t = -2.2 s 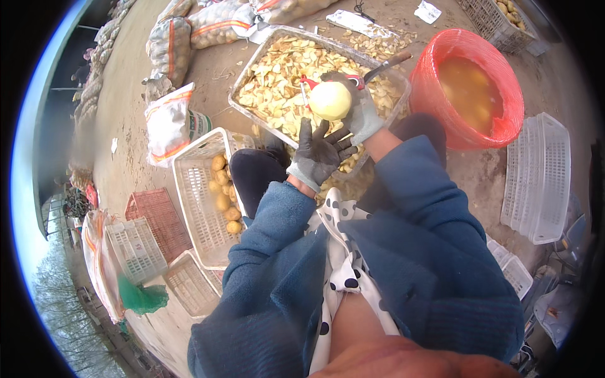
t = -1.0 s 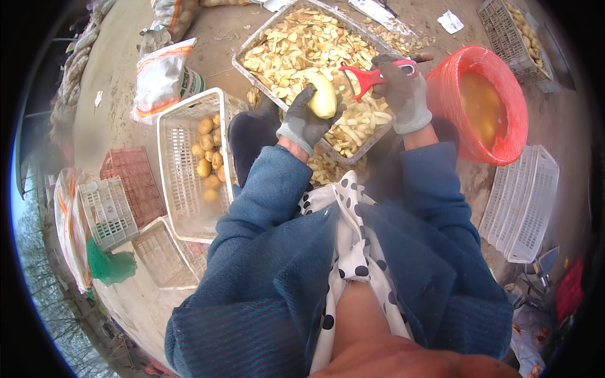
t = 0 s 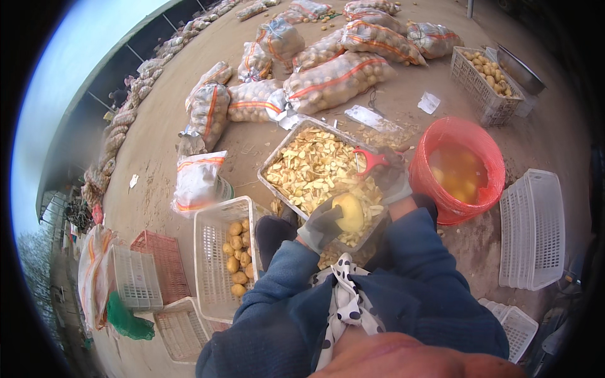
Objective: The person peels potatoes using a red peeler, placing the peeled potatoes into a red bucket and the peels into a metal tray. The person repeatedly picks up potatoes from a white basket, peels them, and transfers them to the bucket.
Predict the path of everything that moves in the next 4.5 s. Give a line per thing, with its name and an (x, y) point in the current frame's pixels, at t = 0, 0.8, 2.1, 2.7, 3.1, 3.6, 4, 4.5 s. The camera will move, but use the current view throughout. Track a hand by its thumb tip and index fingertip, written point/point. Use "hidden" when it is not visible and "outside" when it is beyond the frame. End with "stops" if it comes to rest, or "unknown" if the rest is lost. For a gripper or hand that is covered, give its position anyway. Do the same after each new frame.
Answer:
red peeler: (372, 160) (360, 177) (346, 186) (347, 180) (351, 181) (353, 179) (361, 167) (356, 180)
pale peeled potato: (348, 213) (319, 197) (334, 210) (328, 209) (340, 212) (331, 206) (322, 201) (347, 196)
left hand: (343, 212)/(349, 195) (336, 194)/(329, 183) (339, 214)/(341, 205) (324, 212)/(336, 199) (346, 224)/(348, 207) (322, 201)/(338, 197) (324, 210)/(337, 194) (334, 211)/(334, 202)
right hand: (386, 159)/(381, 150) (368, 173)/(366, 169) (350, 172)/(351, 175) (352, 169)/(352, 170) (355, 171)/(353, 170) (357, 172)/(357, 170) (371, 156)/(367, 159) (357, 170)/(355, 171)

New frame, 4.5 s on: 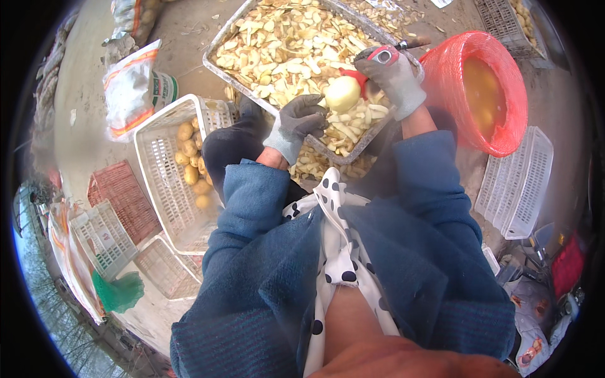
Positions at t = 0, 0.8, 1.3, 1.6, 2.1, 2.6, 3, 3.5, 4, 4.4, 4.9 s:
red peeler: (361, 74) (407, 38) (379, 32) (384, 38) (354, 99) (344, 84) (343, 80) (358, 68) (360, 67) stops
pale peeled potato: (342, 94) (313, 86) (298, 118) (293, 105) (326, 114) (320, 110) (319, 105) (314, 104) (319, 99) (307, 93) (309, 92)
left hand: (324, 117)/(320, 98) (321, 93)/(311, 76) (296, 113)/(299, 107) (297, 116)/(293, 99) (336, 125)/(339, 96) (332, 125)/(326, 99) (332, 121)/(315, 91) (326, 120)/(316, 96) (333, 117)/(312, 82) (324, 106)/(298, 77) (321, 101)/(314, 81)
right hand: (364, 60)/(359, 60) (427, 37)/(420, 32) (393, 33)/(388, 33) (402, 36)/(397, 30) (378, 76)/(360, 70) (349, 62)/(349, 67) (353, 57)/(350, 60) (362, 52)/(362, 54) (366, 52)/(366, 55) (367, 51)/(369, 57) (370, 48)/(368, 53)

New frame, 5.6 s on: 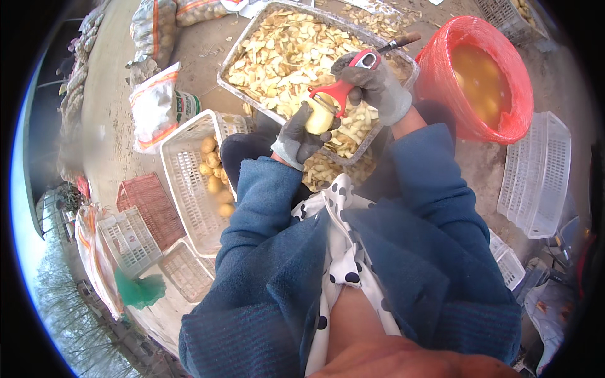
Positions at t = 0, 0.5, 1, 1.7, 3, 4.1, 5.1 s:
red peeler: (340, 90) (340, 72) (334, 77) (343, 81) (328, 65) (321, 97) (315, 95)
pale peeled potato: (319, 114) (464, 71) hidden hidden hidden hidden hidden
large oval yellow-brown potato: hidden hidden hidden (250, 183) (196, 93) (290, 118) (280, 118)
left hand: (302, 103)/(322, 99) (463, 86)/(456, 55) (180, 184)/(176, 183) (241, 182)/(244, 190) (204, 103)/(185, 89) (296, 129)/(281, 112) (289, 127)/(282, 113)
right hand: (346, 68)/(341, 66) (337, 61)/(338, 59) (339, 62)/(333, 61) (343, 62)/(339, 70) (336, 57)/(330, 54) (325, 84)/(325, 83) (322, 81)/(320, 83)

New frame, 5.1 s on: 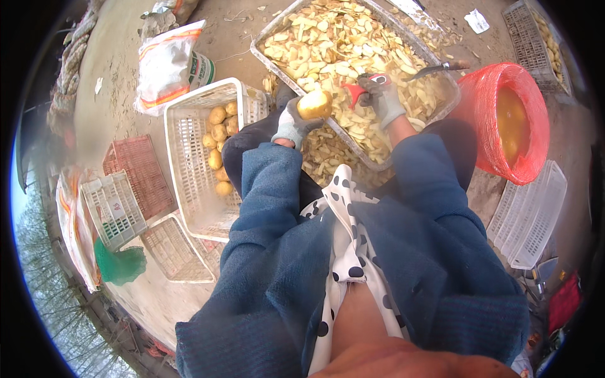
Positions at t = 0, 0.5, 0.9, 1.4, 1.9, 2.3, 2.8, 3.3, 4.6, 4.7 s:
red peeler: (356, 91) (349, 83) (358, 87) (345, 85) (336, 94) (347, 90) (362, 88) (350, 91) (347, 88) (339, 97)
large oval yellow-brown potato: (315, 105) (318, 106) (315, 105) (313, 105) (320, 109) (325, 112) (322, 111) stops
right hand: (368, 79)/(364, 80) (364, 71)/(356, 69) (364, 75)/(362, 73) (361, 73)/(354, 69) (348, 79)/(344, 79) (353, 70)/(347, 72) (366, 74)/(365, 75) (363, 75)/(357, 74) stops

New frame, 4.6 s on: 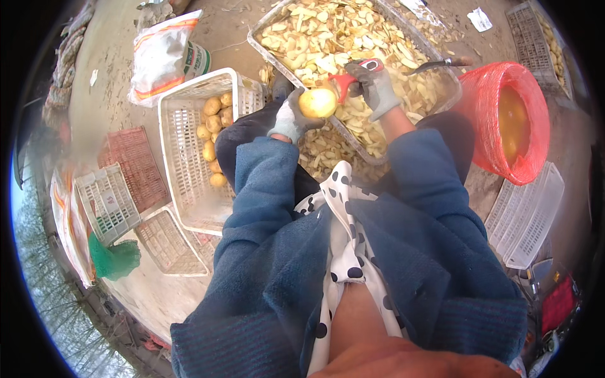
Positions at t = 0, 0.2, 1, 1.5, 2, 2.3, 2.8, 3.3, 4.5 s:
red peeler: (345, 80) (337, 89) (362, 78) (356, 78) (346, 82) (347, 93) (322, 90) (333, 81) (352, 76)
left hand: (323, 119)/(305, 88) (322, 117)/(307, 88) (324, 117)/(314, 90) (317, 114)/(305, 86) (307, 117)/(311, 100) (313, 108)/(319, 93) (325, 113)/(311, 90) (325, 115)/(312, 89) (322, 119)/(311, 96)
right hand: (359, 63)/(353, 63) (361, 66)/(353, 66) (369, 63)/(366, 65) (362, 66)/(359, 64) (352, 79)/(349, 75) (358, 75)/(354, 76) (337, 70)/(333, 68) (349, 70)/(345, 67) (360, 64)/(355, 63)

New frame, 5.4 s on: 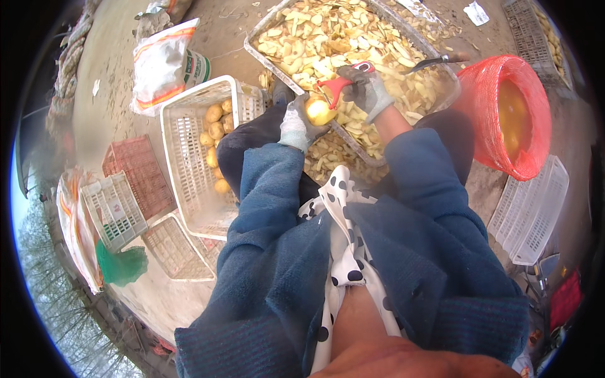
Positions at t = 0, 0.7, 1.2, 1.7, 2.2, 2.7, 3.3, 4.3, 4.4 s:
red peeler: (337, 85) (355, 88) (355, 83) (355, 86) (353, 75) (389, 30) (383, 64) (379, 79) (398, 66)
large oval yellow-brown potato: (320, 111) (321, 114) (324, 109) (322, 108) (322, 108) (337, 74) (345, 94) (353, 106) (352, 108)
left hand: (324, 123)/(306, 97) (321, 129)/(307, 99) (323, 126)/(310, 98) (323, 126)/(306, 96) (328, 125)/(313, 96) (342, 97)/(330, 53) (333, 94)/(351, 67) (355, 119)/(350, 81) (351, 120)/(354, 82)
right hand: (349, 69)/(340, 69) (352, 70)/(353, 72) (359, 75)/(357, 71) (361, 76)/(357, 76) (361, 68)/(359, 63) (417, 41)/(406, 29) (414, 62)/(398, 60) (387, 64)/(381, 62) (396, 57)/(394, 55)

